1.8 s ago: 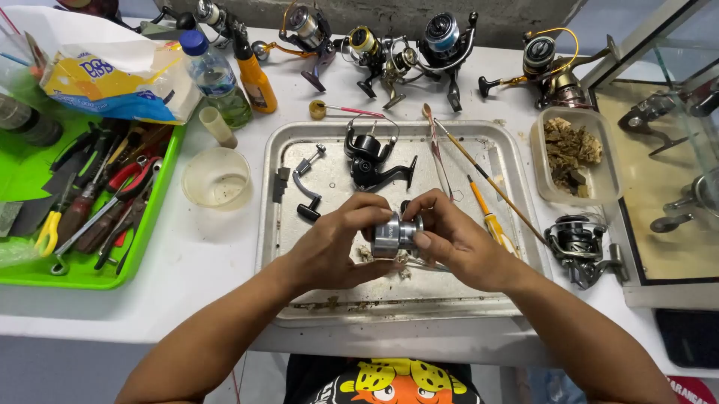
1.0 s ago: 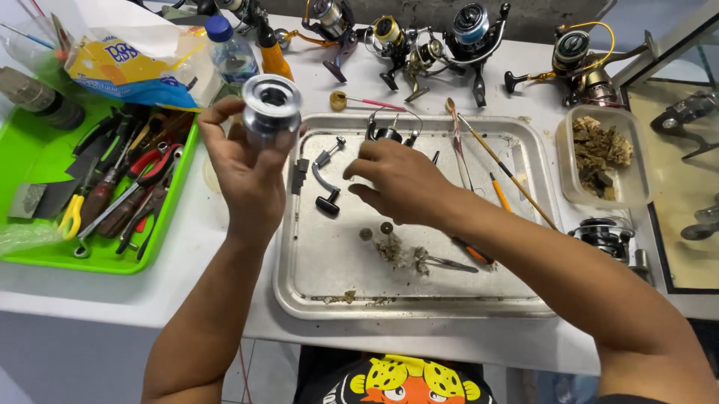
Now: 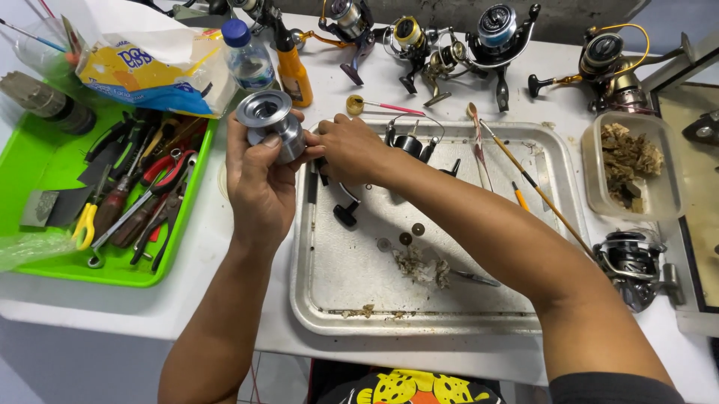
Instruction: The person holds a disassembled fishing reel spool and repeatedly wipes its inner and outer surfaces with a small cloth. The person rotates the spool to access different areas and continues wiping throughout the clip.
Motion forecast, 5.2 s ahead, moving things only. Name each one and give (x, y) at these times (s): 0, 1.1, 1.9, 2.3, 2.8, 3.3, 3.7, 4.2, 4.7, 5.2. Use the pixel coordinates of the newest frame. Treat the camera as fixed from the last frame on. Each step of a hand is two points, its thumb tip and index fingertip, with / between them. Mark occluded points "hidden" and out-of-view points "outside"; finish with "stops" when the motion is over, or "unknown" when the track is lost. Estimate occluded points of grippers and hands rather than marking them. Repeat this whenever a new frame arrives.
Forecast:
silver fishing reel spool: (271, 125) (307, 142) (418, 234) (426, 296) (430, 311) (427, 315) (423, 309) (419, 232) (426, 244) (437, 242)
small dark gray abrasive cloth: (320, 164) hidden (479, 248) (497, 290) (497, 295) (490, 288) (474, 284) (467, 270) (458, 251) (466, 253)
left hand: (276, 140)/(274, 111) (308, 137)/(310, 122) (425, 228)/(436, 211) (428, 323)/(466, 258) (434, 336)/(473, 296) (428, 334)/(471, 304) (426, 328)/(461, 297) (448, 264)/(436, 193) (452, 273)/(446, 208) (448, 268)/(450, 207)
right hand: (325, 170)/(321, 152) (347, 156)/(346, 151) (479, 243)/(472, 236) (479, 288)/(487, 290) (485, 295)/(497, 300) (475, 287)/(497, 278) (466, 269)/(465, 266) (470, 244)/(467, 243) (453, 254)/(452, 241) (454, 255)/(445, 239)

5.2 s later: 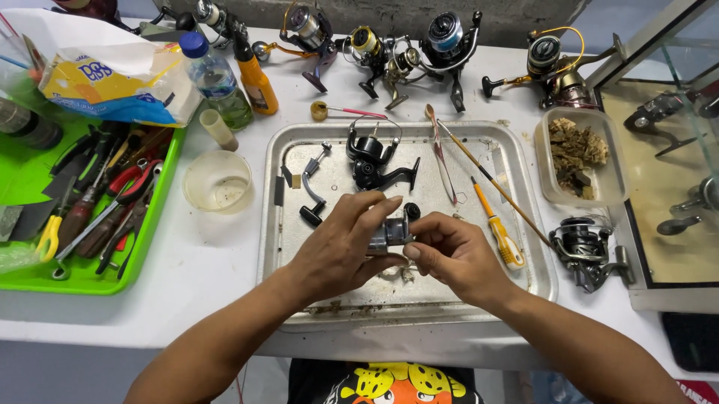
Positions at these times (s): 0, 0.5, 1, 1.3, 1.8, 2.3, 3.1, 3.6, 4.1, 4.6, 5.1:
silver fishing reel spool: (389, 233) (391, 241) (395, 244) (393, 249) (392, 252) (391, 253) (387, 250) (389, 259) (389, 268) (385, 276) (382, 269)
left hand: (401, 258)/(397, 199) (397, 254)/(401, 223) (400, 259)/(404, 228) (399, 265)/(402, 228) (397, 274)/(401, 232) (397, 271)/(403, 231) (392, 276)/(396, 224) (387, 266)/(401, 239) (395, 262)/(405, 255) (387, 238)/(398, 257) (383, 241)/(396, 245)
right hand: (407, 245)/(400, 232) (412, 242)/(407, 247) (407, 253)/(410, 253) (401, 262)/(408, 256) (401, 267)/(409, 264) (408, 249)/(414, 260) (416, 234)/(420, 248) (415, 245)/(413, 249) (406, 267)/(411, 271) (399, 275)/(402, 274) (394, 276)/(398, 276)

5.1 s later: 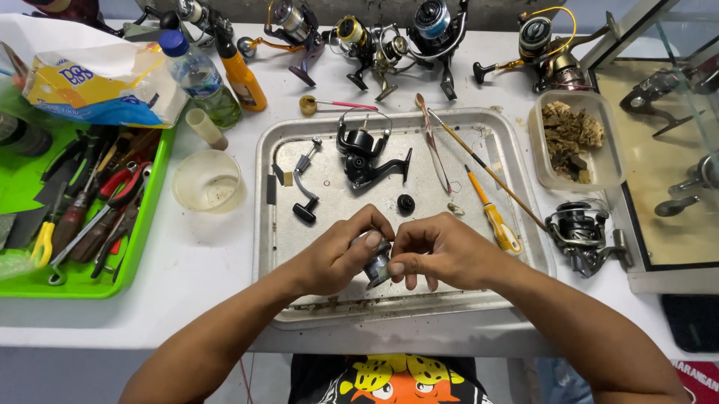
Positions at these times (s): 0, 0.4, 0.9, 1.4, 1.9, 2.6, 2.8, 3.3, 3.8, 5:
silver fishing reel spool: (376, 263) (376, 263) (375, 261) (374, 255) (373, 257) (374, 255) (375, 255) (368, 247) (371, 248) (355, 215)
small dark gray abrasive cloth: hidden hidden hidden hidden hidden hidden hidden (396, 236) (393, 257) (372, 285)
left hand: (376, 235)/(390, 238) (376, 233)/(390, 239) (375, 230)/(389, 236) (373, 224)/(387, 232) (380, 233)/(389, 236) (386, 248)/(386, 234) (385, 246)/(389, 234) (362, 236)/(378, 218) (372, 245)/(381, 223) (347, 212)/(361, 189)
right hand: (387, 270)/(392, 269) (387, 273)/(395, 274) (388, 268)/(396, 270) (390, 260)/(396, 265) (382, 269)/(391, 267) (386, 276)/(392, 260) (388, 273)/(390, 262) (402, 230)/(404, 228) (397, 264)/(397, 252) (382, 279)/(378, 273)

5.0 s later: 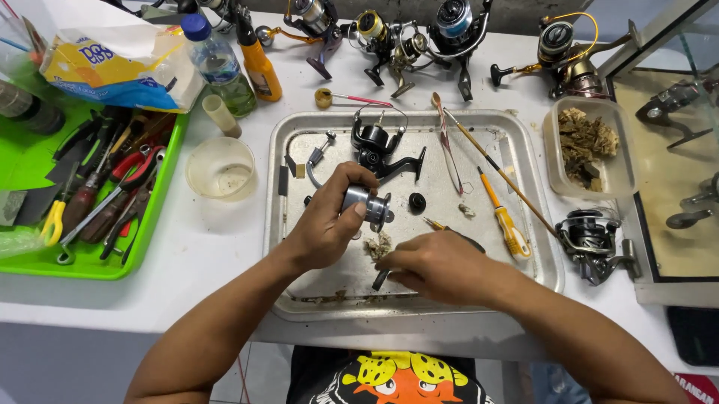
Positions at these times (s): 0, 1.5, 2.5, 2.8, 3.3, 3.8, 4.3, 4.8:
silver fishing reel spool: (367, 209) (380, 229) (380, 228) (378, 227) (379, 224) (383, 231) stops
small dark gray abrasive cloth: (380, 279) (397, 233) hidden hidden hidden hidden hidden hidden
left hand: (360, 205)/(374, 182) (379, 219)/(393, 211) (377, 219)/(389, 209) (378, 222)/(390, 211) (375, 214)/(387, 206) (376, 219)/(386, 209) (380, 236)/(391, 217) (377, 237)/(388, 217)
right hand: (390, 274)/(386, 267) (414, 236)/(394, 231) (416, 231)/(396, 227) (415, 234)/(393, 227) (412, 234)/(393, 227) (413, 227)/(401, 226) (419, 219)/(407, 217) (414, 223)/(406, 221)

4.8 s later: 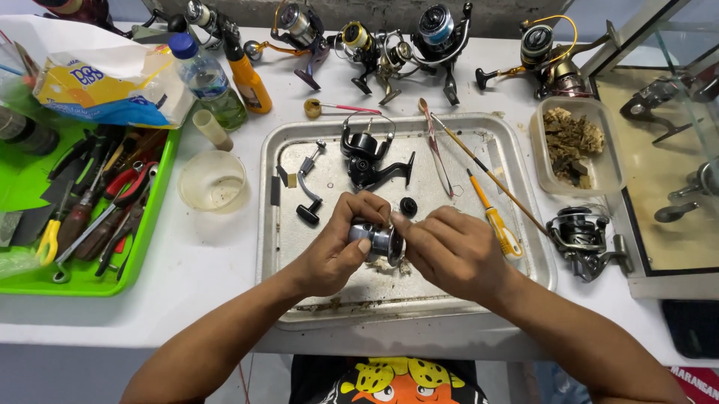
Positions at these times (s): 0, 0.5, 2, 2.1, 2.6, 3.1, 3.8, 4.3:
left hand: (368, 244)/(378, 223) (367, 248)/(376, 224) (367, 254)/(368, 231) (369, 257)/(369, 233) (367, 256)/(370, 231) (368, 258)/(368, 235) (369, 265)/(370, 242) (370, 265)/(370, 244)
right hand: (402, 229)/(395, 227) (399, 241)/(389, 240) (398, 238)/(391, 248) (405, 227)/(395, 230) (397, 242)/(391, 249) (395, 245)/(393, 255) (396, 238)/(396, 253) (401, 244)/(388, 245)

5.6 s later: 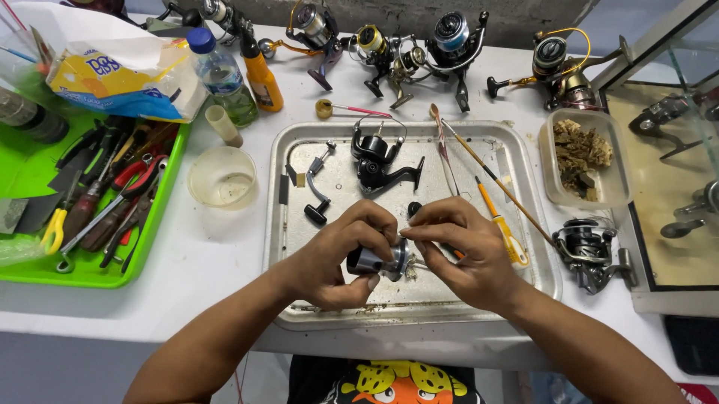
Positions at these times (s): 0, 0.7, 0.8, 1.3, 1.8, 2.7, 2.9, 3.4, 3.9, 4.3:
silver fishing reel spool: (379, 259) (380, 254) (379, 250) (378, 244) (377, 246) (377, 246) (376, 247) (374, 249) (379, 227) (385, 233)
small dark gray abrasive cloth: (401, 238) (395, 240) hidden hidden hidden hidden hidden hidden (417, 212) (415, 231)
left hand: (379, 275)/(393, 256) (376, 255)/(385, 239) (379, 247)/(389, 234) (379, 227)/(389, 226) (380, 222)/(388, 226) (377, 219)/(385, 225) (377, 219)/(383, 225) (375, 224)/(382, 229) (382, 234)/(381, 204) (382, 223)/(391, 216)
right hand: (417, 238)/(406, 232) (413, 241)/(402, 242) (411, 252)/(397, 255) (393, 261)/(392, 267) (401, 250)/(403, 257) (388, 262)/(392, 269) (398, 247)/(397, 252) (404, 243)/(397, 242) (432, 218)/(420, 205) (423, 233)/(414, 211)

